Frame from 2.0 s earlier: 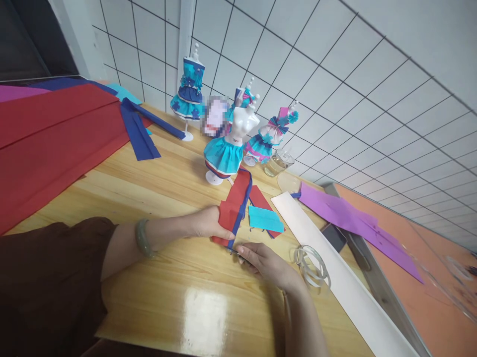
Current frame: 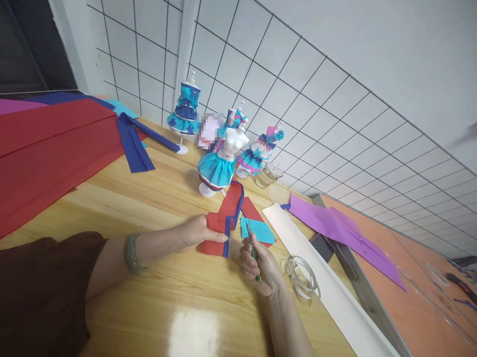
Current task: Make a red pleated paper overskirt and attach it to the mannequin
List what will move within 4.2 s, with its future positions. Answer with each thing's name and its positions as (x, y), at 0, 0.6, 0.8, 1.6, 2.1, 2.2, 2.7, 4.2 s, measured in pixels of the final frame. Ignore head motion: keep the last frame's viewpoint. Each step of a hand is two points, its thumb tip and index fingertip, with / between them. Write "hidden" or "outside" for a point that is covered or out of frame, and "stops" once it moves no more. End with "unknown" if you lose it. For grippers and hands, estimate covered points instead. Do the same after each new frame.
black and yellow thread snips: (253, 248) (241, 233) (239, 235) (239, 236) (250, 242) (250, 244) (257, 246) (258, 204)
left hand: (230, 240)/(234, 228) (229, 229)/(233, 226) (229, 229)/(233, 226) (228, 231)/(232, 225) (229, 237)/(235, 227) (229, 237)/(235, 227) (230, 233)/(234, 226) (228, 243)/(234, 237)
right hand: (251, 233)/(246, 250) (243, 238)/(231, 239) (242, 239)/(227, 236) (243, 239)/(232, 241) (235, 241)/(231, 239) (236, 241)/(231, 242) (243, 241)/(238, 245) (256, 204)/(257, 208)

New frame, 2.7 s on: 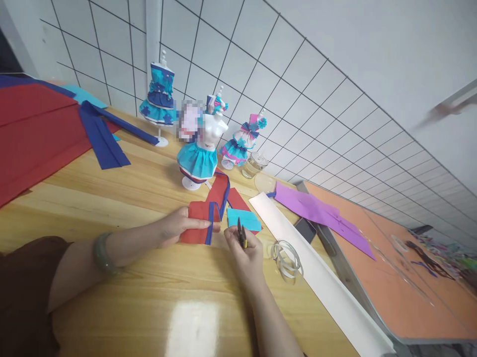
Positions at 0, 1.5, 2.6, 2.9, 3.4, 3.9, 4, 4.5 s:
red paper strip with blue trim: (205, 209) (206, 211) (204, 208) (209, 214) (214, 241) (214, 250) (211, 250) (210, 236)
black and yellow thread snips: (241, 235) (245, 194) (243, 221) (242, 235) (251, 239) (244, 239) (241, 240) (248, 233)
left hand: (214, 225)/(219, 218) (212, 235)/(218, 229) (214, 228)/(220, 213) (220, 229)/(225, 221) (227, 260)/(239, 268) (229, 279)/(231, 278) (230, 276)/(229, 277) (226, 264)/(233, 240)
right hand: (228, 232)/(223, 236) (242, 195)/(243, 199) unknown

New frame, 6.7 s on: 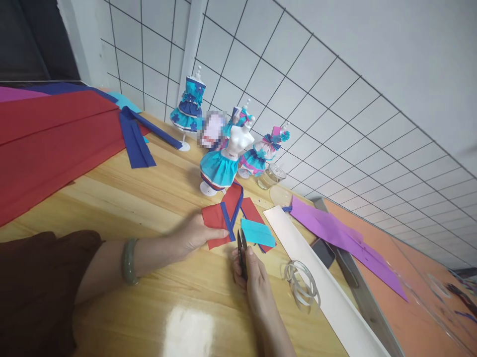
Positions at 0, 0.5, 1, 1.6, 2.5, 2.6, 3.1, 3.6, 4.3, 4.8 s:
black and yellow thread snips: (242, 255) (237, 266) (237, 270) (237, 269) (237, 265) stops
right hand: (249, 246)/(232, 257) (240, 253)/(232, 271) (240, 252)/(231, 270) (238, 252)/(230, 269) (237, 251)/(235, 274) stops

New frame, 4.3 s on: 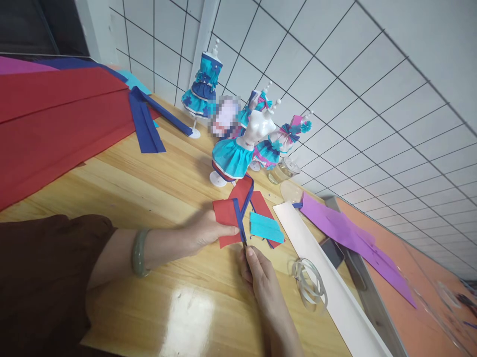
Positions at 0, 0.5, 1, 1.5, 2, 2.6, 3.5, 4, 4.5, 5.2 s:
left hand: (241, 230)/(244, 216) (242, 230)/(244, 217) (243, 235)/(245, 220) (243, 237)/(246, 222) (244, 240)/(247, 224) (241, 233)/(246, 222) stops

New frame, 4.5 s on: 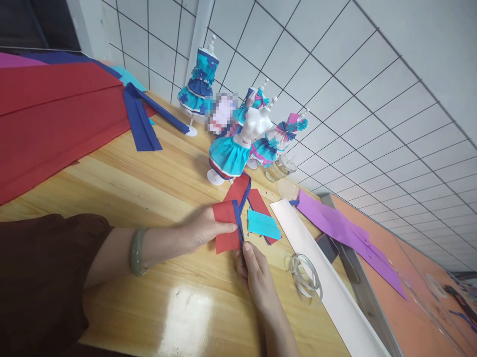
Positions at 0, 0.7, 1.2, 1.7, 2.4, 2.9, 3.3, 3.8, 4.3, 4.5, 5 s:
left hand: (238, 227)/(241, 216) (239, 227)/(242, 217) (242, 235)/(248, 219) (241, 234)/(246, 219) (241, 234)/(243, 221) (242, 234)/(244, 222) (241, 226)/(242, 217) (243, 235)/(244, 223) stops

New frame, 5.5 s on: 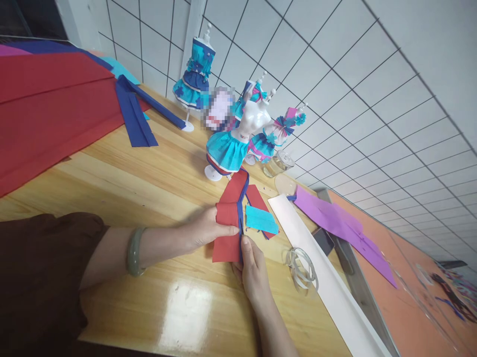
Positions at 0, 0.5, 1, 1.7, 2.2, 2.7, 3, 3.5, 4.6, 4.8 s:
red paper strip with blue trim: (229, 213) (227, 211) (229, 214) (231, 217) (231, 217) (231, 218) (231, 218) (231, 224) (231, 246) (229, 241)
black and yellow thread snips: (241, 249) (239, 246) (243, 244) (244, 242) (244, 241) (244, 240) (244, 241) (266, 271) (263, 230) (262, 229)
left hand: (242, 229)/(242, 218) (239, 219)/(242, 213) (242, 226)/(242, 218) (244, 230)/(243, 221) (243, 230)/(242, 221) (244, 231)/(243, 220) (244, 230)/(243, 221) (246, 240)/(247, 226) (252, 252)/(254, 246) (250, 237)/(254, 229)
right hand: (243, 236)/(236, 251) (241, 238)/(238, 258) (244, 237)/(231, 255) (245, 235)/(231, 250) (245, 235)/(231, 249) (245, 234)/(233, 246) (245, 235)/(235, 253) (269, 262)/(256, 283) (253, 233)/(258, 249) (255, 231)/(247, 236)

